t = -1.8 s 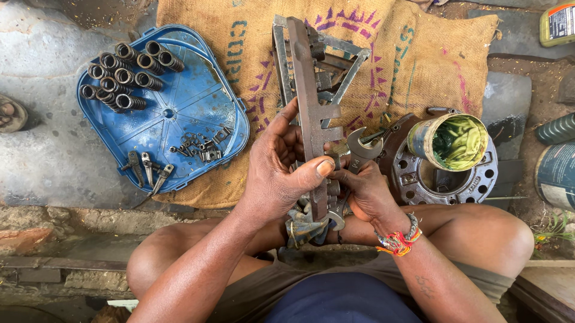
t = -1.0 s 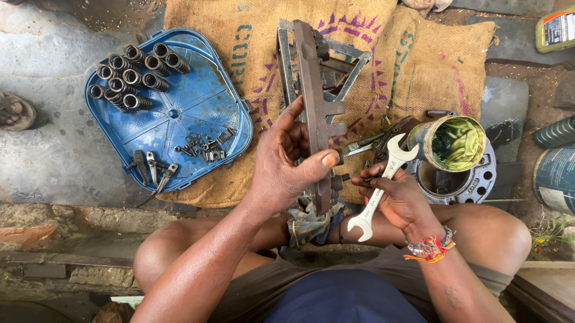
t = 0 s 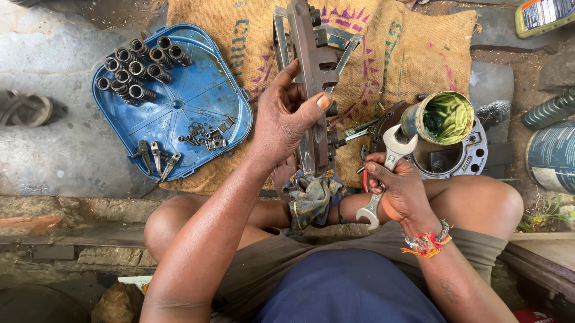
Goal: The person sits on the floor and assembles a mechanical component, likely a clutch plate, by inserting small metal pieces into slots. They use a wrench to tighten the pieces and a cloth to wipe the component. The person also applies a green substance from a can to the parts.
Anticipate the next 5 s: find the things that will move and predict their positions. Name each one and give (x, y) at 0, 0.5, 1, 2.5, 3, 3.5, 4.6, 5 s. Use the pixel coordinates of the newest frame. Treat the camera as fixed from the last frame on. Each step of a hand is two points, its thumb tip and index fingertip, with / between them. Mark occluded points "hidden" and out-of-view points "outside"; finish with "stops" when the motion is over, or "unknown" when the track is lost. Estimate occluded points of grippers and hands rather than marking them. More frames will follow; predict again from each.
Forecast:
heavy metal clutch pressure plate ring: (312, 85) (316, 78) (317, 62) stops
silver double open-ended wrench: (385, 178) (386, 172) (389, 169) (355, 156) (353, 152) (352, 151) stops
left hand: (326, 99)/(301, 62) (333, 104)/(307, 63) (337, 90)/(308, 55) (334, 102)/(303, 64) (334, 100)/(305, 62) (334, 99)/(305, 61) (334, 95)/(305, 60) (335, 91)/(310, 59)
right hand: (370, 166)/(369, 161) (366, 165)/(365, 157) (366, 166)/(367, 159) (345, 142)/(341, 142) (340, 140)/(336, 133) (340, 140)/(337, 132) (337, 137)/(337, 133) (336, 138)/(337, 139)

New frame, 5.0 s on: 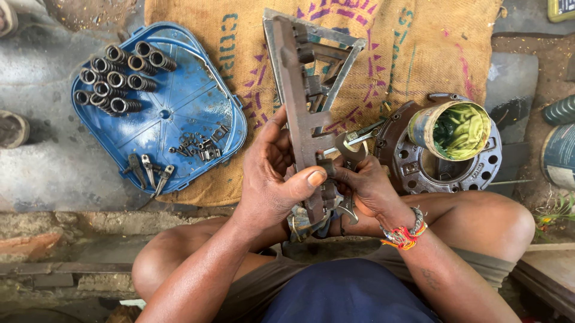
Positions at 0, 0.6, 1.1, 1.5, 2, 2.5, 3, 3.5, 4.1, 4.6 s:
heavy metal clutch pressure plate ring: (301, 121) (304, 115) (310, 106) (301, 111) (300, 129) (299, 133) (300, 128) (301, 125) stops
silver double open-ended wrench: (349, 179) (366, 182) (377, 188) (389, 201) (371, 254) (382, 238) (362, 232) (357, 235) (362, 229) (359, 226)
left hand: (320, 174)/(296, 101) (323, 173)/(304, 108) (327, 167)/(306, 116) (319, 170)/(300, 105) (317, 168)/(290, 101) stops
right hand: (333, 168)/(334, 167) (357, 177)/(354, 170) (361, 176)/(360, 169) (370, 197)/(372, 190) (349, 272)/(353, 266) (354, 242)/(351, 237) (338, 216)/(344, 211) (335, 220)/(338, 209) (327, 238)/(331, 214) (332, 232)/(331, 214)

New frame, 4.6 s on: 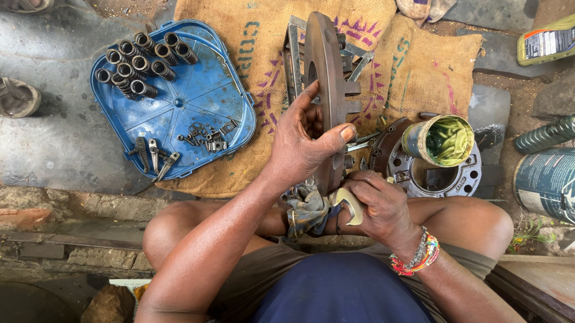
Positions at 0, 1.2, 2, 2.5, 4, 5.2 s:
silver double open-ended wrench: (368, 197) (467, 174) (456, 168) (454, 168) (422, 188) (363, 187)
right hand: (342, 205)/(344, 186) (446, 152)/(449, 152) (440, 151)/(444, 160) (438, 157)/(443, 157) (397, 185)/(400, 176) (346, 185)/(349, 176)

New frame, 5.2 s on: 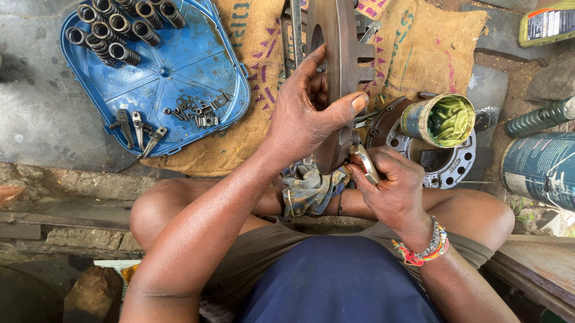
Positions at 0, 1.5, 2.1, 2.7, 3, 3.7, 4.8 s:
silver double open-ended wrench: (370, 169) (397, 172) (421, 177) (423, 180) stops
right hand: (352, 166)/(357, 157) (404, 150)/(380, 154) (380, 175)/(379, 160) (376, 176)/(374, 160) (376, 175)/(374, 161) (377, 176)/(377, 162) (377, 174)/(382, 161)

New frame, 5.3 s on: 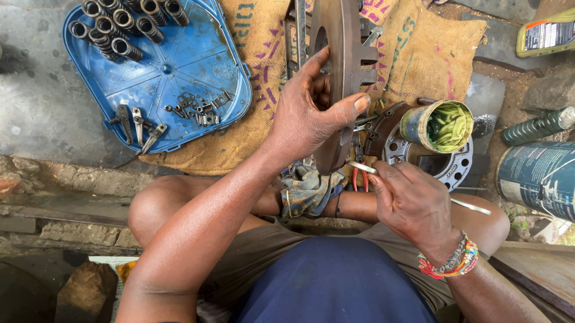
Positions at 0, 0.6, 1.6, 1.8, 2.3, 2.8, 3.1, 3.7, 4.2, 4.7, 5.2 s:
silver double open-ended wrench: (418, 188) (421, 190) (422, 189) (423, 189) (424, 189) (423, 189) (421, 186) (408, 187) (404, 189) stops

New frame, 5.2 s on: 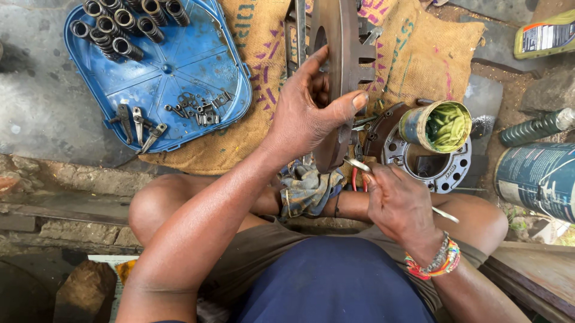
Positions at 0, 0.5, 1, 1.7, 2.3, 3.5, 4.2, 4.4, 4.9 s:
heavy metal clutch pressure plate ring: (338, 69) (339, 72) (342, 68) (342, 78) (345, 117) (348, 124) (345, 122) (340, 117) (339, 121)
silver double open-ended wrench: (402, 191) (403, 193) (391, 191) (384, 203) (392, 189) (381, 179) (351, 202) (353, 201) (351, 209)
left hand: (364, 101)/(332, 45) (363, 101)/(330, 46) (359, 95)/(326, 44) (357, 82)/(331, 38) (360, 83)/(351, 68) (361, 83)/(356, 78) (361, 80)/(358, 74) (357, 70)/(350, 68) (360, 75)/(356, 69)
right hand: (373, 180)/(370, 167) (374, 182)/(372, 169) (370, 182)/(375, 183) (376, 208)/(366, 202) (387, 189)/(389, 186) (375, 182)/(383, 186) (348, 192)/(340, 188) (351, 189)/(342, 186) (347, 194)/(339, 192)

